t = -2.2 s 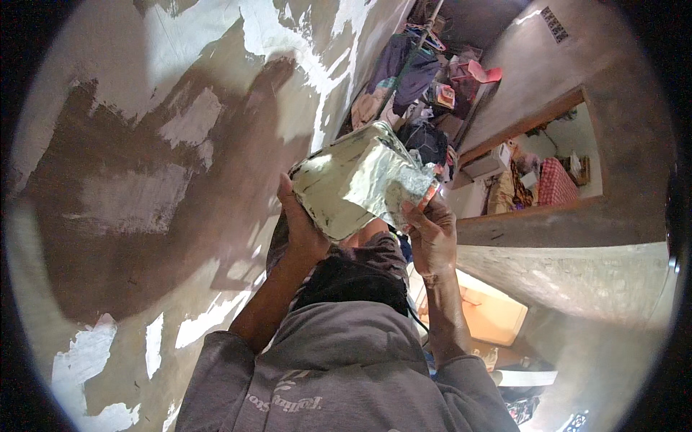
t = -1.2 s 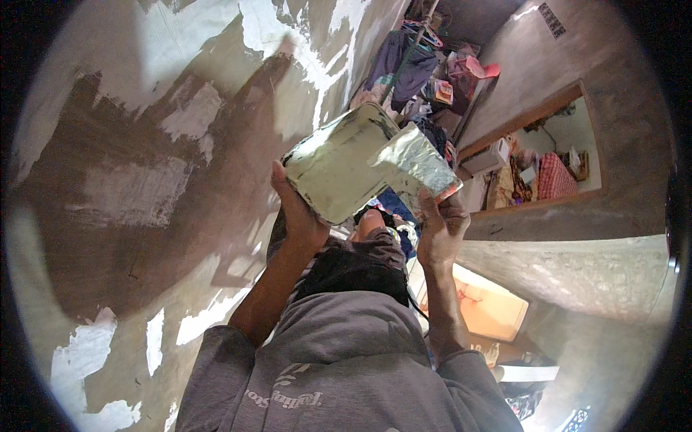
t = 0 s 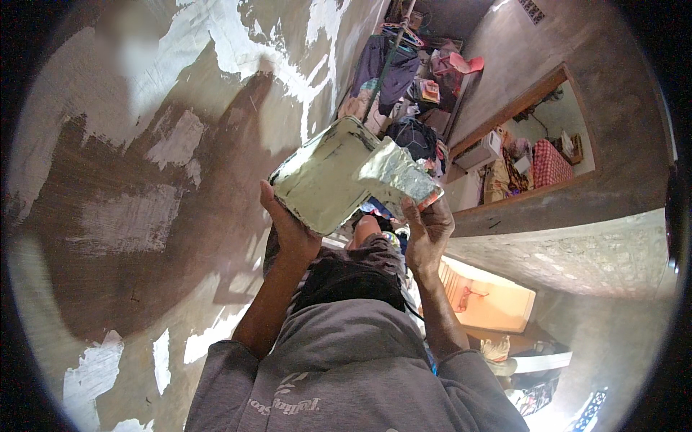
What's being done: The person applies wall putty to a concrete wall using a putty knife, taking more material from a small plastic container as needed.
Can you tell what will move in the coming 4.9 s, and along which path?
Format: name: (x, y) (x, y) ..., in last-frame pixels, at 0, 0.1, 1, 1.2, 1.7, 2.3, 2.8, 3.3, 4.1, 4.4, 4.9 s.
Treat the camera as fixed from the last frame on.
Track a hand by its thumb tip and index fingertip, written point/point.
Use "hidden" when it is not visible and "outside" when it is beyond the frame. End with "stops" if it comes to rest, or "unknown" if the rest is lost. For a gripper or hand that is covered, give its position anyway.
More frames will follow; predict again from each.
rectangular plastic putty container: (328, 176) (328, 177) (345, 183) (347, 182) (350, 179) (451, 146) (504, 115) (501, 79) (432, 77) (407, 32) outside
putty knife with orange grip: (401, 177) (402, 177) (377, 178) (374, 182) (395, 173) (516, 163) (565, 144) (590, 112) (522, 85) (505, 13) hidden
left hand: (258, 183)/(306, 164) (258, 185)/(306, 165) (278, 193)/(306, 177) (284, 193)/(314, 182) (282, 186)/(321, 170) (367, 116)/(430, 120) (438, 58)/(491, 91) (426, 22)/(485, 55) (332, 32)/(424, 48) outside/(390, 6) unknown
right hand: (407, 201)/(412, 198) (407, 202)/(412, 194) (388, 190)/(394, 191) (378, 188)/(386, 188) (396, 194)/(396, 196) (509, 182)/(515, 170) (551, 180)/(563, 154) (581, 137)/(594, 122) (531, 121)/(553, 92) (534, 58)/(556, 22) unknown

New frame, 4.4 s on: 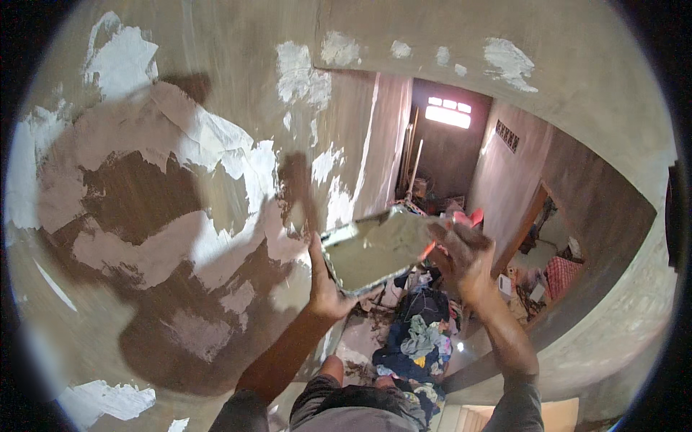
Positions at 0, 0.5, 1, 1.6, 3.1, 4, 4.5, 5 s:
rectangular plastic putty container: (370, 253) (345, 158) (348, 79) (337, 68) (343, 74) stops
putty knife with orange grip: (409, 234) (354, 119) (344, 19) (341, 9) outside outside outside outside
left hand: (309, 237)/(363, 235) (287, 140)/(336, 140) (298, 66)/(336, 67) (293, 60)/(320, 58) (293, 69)/(325, 70) (294, 70)/(326, 71) stops
right hand: (432, 249)/(435, 225) (388, 129)/(385, 110) (360, 23)/(370, 21) (351, 7)/(360, 10) outside outside outside outside

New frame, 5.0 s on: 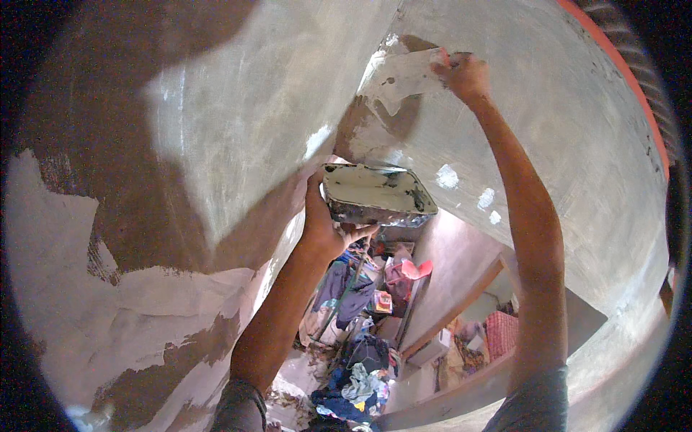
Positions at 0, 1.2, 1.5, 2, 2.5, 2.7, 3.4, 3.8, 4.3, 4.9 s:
rectangular plastic putty container: (377, 194) (368, 242) (368, 255) (361, 271) (356, 285) (356, 285) (357, 290) (359, 290) (356, 291) (363, 299)
putty knife with orange grip: (419, 69) (384, 76) (414, 18) (386, 104) (383, 106) (388, 106) (388, 55) (386, 58) (407, 17) (416, 44)
left hand: (320, 173)/(360, 174) (305, 218)/(348, 221) (306, 233)/(347, 235) (298, 250)/(342, 249) (294, 267)/(339, 266) (294, 267)/(339, 267) (295, 273)/(337, 272) (297, 273)/(339, 272) (296, 273)/(336, 272) (303, 281)/(342, 280)
right hand: (435, 67)/(451, 68) (397, 76)/(392, 57) (423, 20)/(426, 3) (404, 100)/(416, 96) (396, 112)/(410, 118) (404, 110)/(421, 118) (395, 59)/(397, 43) (396, 62)/(401, 48) (415, 20)/(417, 2) (439, 36)/(437, 47)

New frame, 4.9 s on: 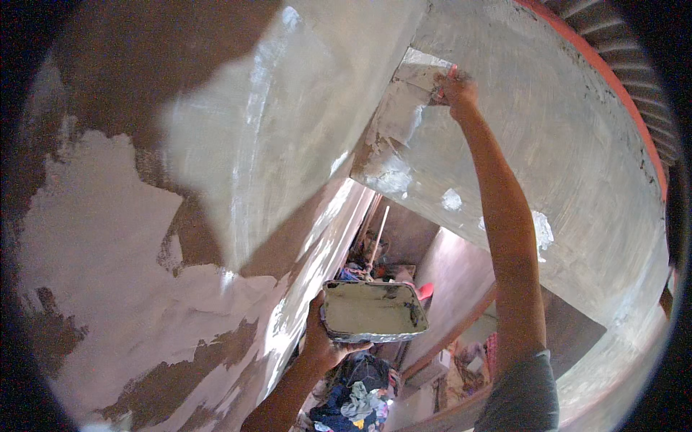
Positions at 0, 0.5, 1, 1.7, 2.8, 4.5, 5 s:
rectangular plastic putty container: (373, 311) (372, 311) (371, 308) (373, 306) (373, 248) (368, 243) (368, 242)
putty knife with orange grip: (424, 75) (440, 63) (432, 39) (416, 62) (368, 140) (380, 129) (387, 124)
left hand: (318, 293)/(354, 294) (317, 295)/(351, 295) (318, 291)/(354, 291) (321, 289)/(354, 289) (324, 230)/(355, 236) (324, 228)/(353, 231) (323, 226)/(353, 228)
right hand: (445, 67)/(443, 77) (455, 65)/(461, 55) (443, 36)/(449, 27) (435, 80)/(424, 65) (384, 162)/(370, 145) (387, 157)/(380, 140) (395, 159)/(389, 138)

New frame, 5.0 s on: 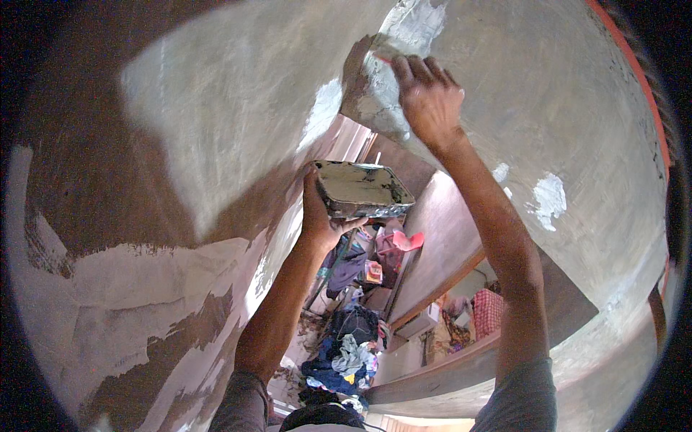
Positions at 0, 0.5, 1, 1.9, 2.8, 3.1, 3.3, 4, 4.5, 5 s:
putty knife with orange grip: (389, 50) (402, 25) (402, 21) outside outside (400, 17) outside (386, 49) (384, 52) (363, 88)
right hand: (398, 92)/(391, 67) (412, 59)/(403, 37) (417, 53)/(404, 33) (433, 18)/(421, 3) outside (420, 33)/(403, 17) outside (400, 75)/(388, 55) (401, 79)/(390, 58) (382, 104)/(371, 84)

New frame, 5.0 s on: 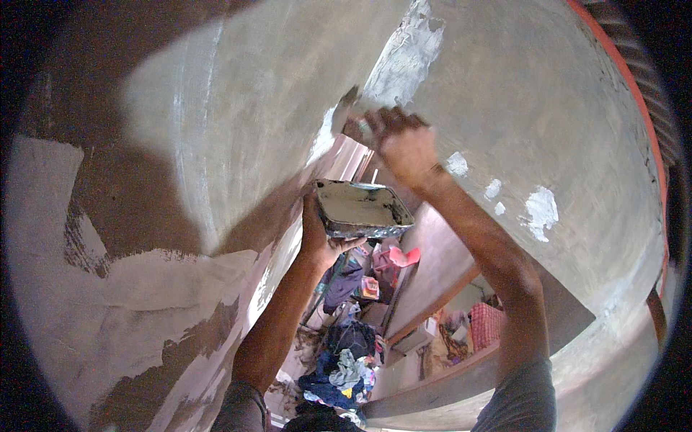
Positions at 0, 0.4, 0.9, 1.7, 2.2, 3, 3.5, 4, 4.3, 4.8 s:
rectangular plastic putty container: (362, 208) (363, 208) (365, 207) (364, 210) (354, 222) (340, 367) (309, 407) (305, 420) stops
putty knife with orange grip: (365, 109) (367, 101) (387, 63) (369, 114) (354, 150) (376, 356) (342, 401) (339, 418) (333, 414) (334, 414)
left hand: (309, 189)/(344, 192) (311, 189)/(345, 193) (315, 188)/(348, 192) (311, 190)/(346, 194) (306, 203)/(339, 205) (289, 363)/(316, 351) (264, 403)/(286, 393) (258, 423)/(279, 410) (256, 427)/(275, 413) (273, 428)/(274, 422)
right hand: (382, 125)/(373, 106) (382, 122)/(370, 108) (396, 91)/(382, 78) (383, 135)/(371, 119) (376, 173)/(365, 155) (392, 356)/(392, 351) (357, 398)/(358, 400) (353, 416)/(355, 417) (348, 415)/(348, 416) (346, 413)/(344, 413)

